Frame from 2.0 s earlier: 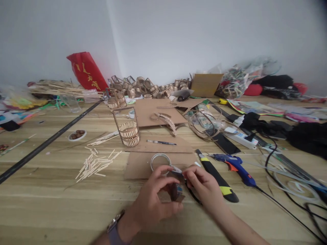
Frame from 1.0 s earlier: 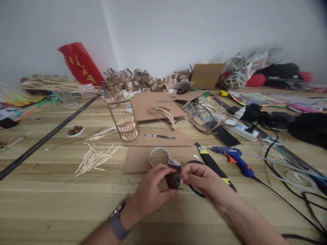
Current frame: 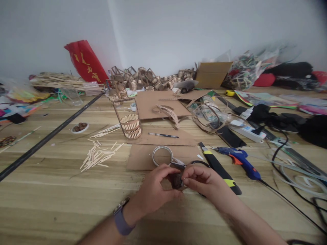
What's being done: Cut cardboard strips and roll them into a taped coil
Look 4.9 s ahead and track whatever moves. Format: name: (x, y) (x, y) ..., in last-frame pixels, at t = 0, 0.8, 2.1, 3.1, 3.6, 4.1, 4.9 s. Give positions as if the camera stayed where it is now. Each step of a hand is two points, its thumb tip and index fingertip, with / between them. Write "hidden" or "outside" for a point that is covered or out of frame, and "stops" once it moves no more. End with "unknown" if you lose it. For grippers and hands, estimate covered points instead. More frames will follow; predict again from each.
left hand: (187, 194)/(182, 175) (182, 192)/(181, 173) (173, 181)/(180, 169) (173, 182)/(178, 169) stops
right hand: (181, 180)/(184, 183) (181, 179)/(176, 164) (183, 173)/(181, 176) (180, 174)/(177, 179) (180, 174)/(177, 178) (180, 173)/(179, 179) (181, 174)/(176, 177)

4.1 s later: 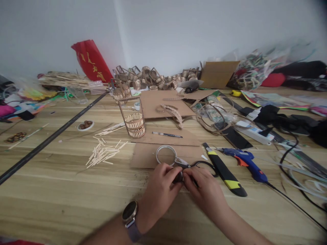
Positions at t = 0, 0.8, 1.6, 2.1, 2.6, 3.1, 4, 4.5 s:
left hand: (177, 182)/(183, 168) (175, 181)/(181, 168) (175, 181)/(181, 169) (174, 182)/(181, 170) (177, 183)/(183, 174) (176, 186)/(182, 172) (182, 184)/(187, 170) (188, 189)/(185, 165)
right hand: (184, 172)/(183, 179) (185, 174)/(180, 177) (185, 175)/(183, 180) (187, 176)/(186, 180) (189, 177)/(187, 182) (203, 159)/(196, 158) (188, 178)/(193, 186) (186, 184)/(187, 175)

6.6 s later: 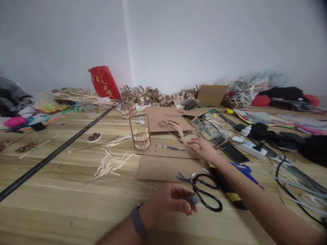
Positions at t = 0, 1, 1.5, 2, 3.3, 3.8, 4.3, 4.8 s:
rolled cardboard coil: (193, 199) (188, 192) (157, 165) (175, 175) (178, 186) (178, 188) (180, 190) (179, 185)
corrugated cardboard strip: (176, 127) (175, 127) (179, 171) (201, 183) (231, 207) (226, 201) (196, 187) (195, 183)
left hand: (193, 210)/(196, 204) (186, 197)/(190, 202) (153, 165)/(166, 162) (173, 175)/(181, 178) (183, 187)/(187, 190) (191, 191)/(188, 191) (185, 185)/(189, 190) (191, 189)/(186, 181)
right hand: (190, 145)/(187, 145) (175, 130)/(176, 127) (196, 172)/(184, 169) (188, 183)/(178, 177) (187, 189)/(182, 185) (186, 195)/(183, 187) (192, 193)/(185, 182) (190, 188)/(187, 186)

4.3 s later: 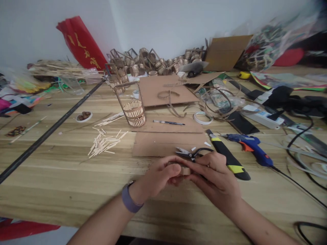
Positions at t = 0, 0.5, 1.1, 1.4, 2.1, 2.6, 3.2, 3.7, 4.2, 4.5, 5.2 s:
rolled cardboard coil: (176, 169) (177, 163) (179, 171) (180, 170) (179, 173) (178, 164) (181, 170) (178, 170) (181, 167) (180, 166) (174, 157)
corrugated cardboard strip: (197, 173) (196, 164) (203, 158) (203, 161) (203, 159) (222, 159) (204, 159) (210, 157) (214, 153) (214, 152) (203, 149)
left hand: (183, 166)/(188, 167) (189, 168)/(185, 157) (192, 184)/(190, 173) (190, 183)/(192, 170) (193, 194)/(189, 174) (193, 175)/(187, 160) (192, 186)/(189, 171) (186, 186)/(186, 170) (190, 181)/(187, 158) (188, 175)/(187, 161) (181, 163)/(180, 152)
right hand: (190, 172)/(182, 161) (188, 166)/(185, 164) (189, 178)/(180, 170) (191, 172)/(182, 167) (191, 173)/(180, 170) (192, 171)/(181, 165) (192, 173)/(182, 168) (193, 176)/(180, 172) (197, 176)/(183, 171) (195, 176)/(180, 169) (189, 160)/(184, 156)

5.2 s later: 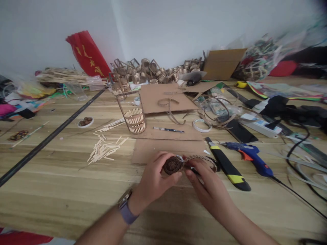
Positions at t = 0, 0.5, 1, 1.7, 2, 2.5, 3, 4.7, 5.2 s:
rolled cardboard coil: (173, 165) (164, 157) (178, 170) (179, 173) (177, 164) (172, 161) (174, 162) stops
corrugated cardboard strip: (201, 158) (195, 153) (210, 184) (208, 189) (194, 188) (185, 181) (187, 186) (185, 174) (189, 182)
flat cardboard sheet: (165, 98) (165, 98) (165, 98) (165, 98) (165, 98) (165, 98) (165, 98) (157, 74) (159, 95)
left hand: (179, 172)/(178, 160) (171, 158)/(166, 150) (187, 180)/(183, 160) (188, 184)/(187, 165) (185, 176)/(182, 160) (179, 169)/(176, 155) (180, 172)/(179, 157) (181, 174)/(179, 158) (183, 174)/(181, 159)
right hand: (187, 169)/(183, 165) (187, 171)/(182, 158) (187, 170)/(185, 172) (188, 171)/(182, 172) (193, 167)/(184, 163) (221, 143)/(218, 146) (200, 147)/(197, 150) (171, 88)/(170, 83) (168, 115)/(163, 104)

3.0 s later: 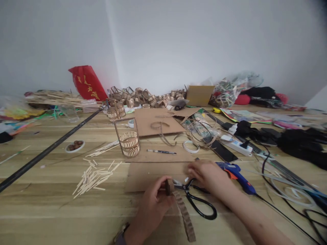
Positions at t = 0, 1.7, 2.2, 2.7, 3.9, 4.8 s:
rolled cardboard coil: (170, 186) (171, 187) (171, 188) (175, 193) (177, 198) (182, 209)
white tape roll: (191, 147) (191, 147) (191, 147) (191, 147) (190, 146) (173, 178)
corrugated cardboard strip: (185, 214) (181, 199) (186, 209) (190, 222) (194, 228) (200, 228)
flat cardboard sheet: (156, 122) (151, 103) (153, 120) stops
left hand: (177, 197)/(174, 180) (178, 200)/(174, 181) (180, 200)/(176, 182) (182, 205)/(178, 187) (182, 212)/(181, 189) (194, 236)/(190, 202)
right hand: (192, 168)/(190, 172) (163, 114)/(161, 109) (161, 137)/(156, 127) (256, 194)/(257, 198) (195, 155)/(194, 156) (183, 176)/(178, 162)

